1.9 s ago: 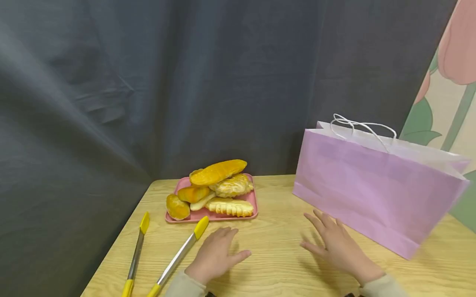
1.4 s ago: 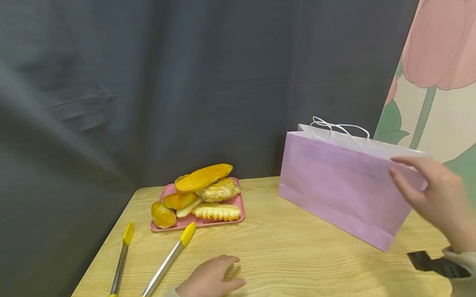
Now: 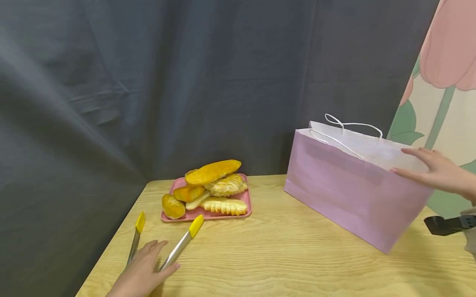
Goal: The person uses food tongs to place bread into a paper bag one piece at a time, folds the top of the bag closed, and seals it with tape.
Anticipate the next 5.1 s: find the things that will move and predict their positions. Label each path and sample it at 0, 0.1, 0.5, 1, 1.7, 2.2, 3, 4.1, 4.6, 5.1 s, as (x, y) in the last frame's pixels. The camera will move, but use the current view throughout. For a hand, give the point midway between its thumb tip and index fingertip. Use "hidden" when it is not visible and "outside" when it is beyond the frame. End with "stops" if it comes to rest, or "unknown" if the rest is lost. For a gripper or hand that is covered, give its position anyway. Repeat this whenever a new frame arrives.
metal tongs with yellow tips: (154, 251) (154, 251) (151, 256) (150, 256) (137, 248) (133, 244) (141, 239) (143, 223) (154, 213) (159, 212)
left hand: (180, 252) (172, 256) (158, 265) (160, 262) (134, 261) (131, 258) (138, 251) (146, 224) (158, 214) (162, 213)

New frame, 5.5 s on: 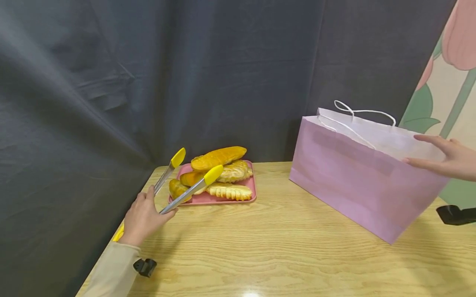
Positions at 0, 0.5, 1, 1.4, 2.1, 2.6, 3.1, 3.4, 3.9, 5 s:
metal tongs with yellow tips: (164, 198) (164, 198) (170, 196) (174, 193) (176, 194) (176, 195) (176, 195) (175, 195) (174, 195) (173, 192)
long orange bread loaf: (219, 158) (219, 158) (219, 158) (219, 158) (219, 158) (219, 158) (219, 158) (219, 158) (218, 157) (216, 148)
left hand: (168, 199) (168, 198) (173, 196) (177, 194) stops

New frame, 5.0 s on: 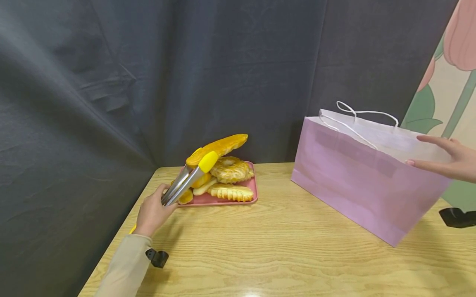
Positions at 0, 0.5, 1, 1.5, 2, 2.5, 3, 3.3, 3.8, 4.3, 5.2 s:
metal tongs with yellow tips: (173, 192) (174, 190) (174, 187) (175, 184) (177, 181) (181, 178) (180, 177) (181, 175) (183, 174) (187, 171) (194, 166)
long orange bread loaf: (217, 148) (219, 145) (220, 140) (221, 136) (224, 132) (228, 129) (228, 126) (229, 124) (232, 122) (237, 120) (245, 115)
left hand: (179, 195) (179, 193) (181, 189) (182, 187) (185, 185) (189, 181) (189, 179) (190, 178) (191, 177) (195, 174) (202, 169)

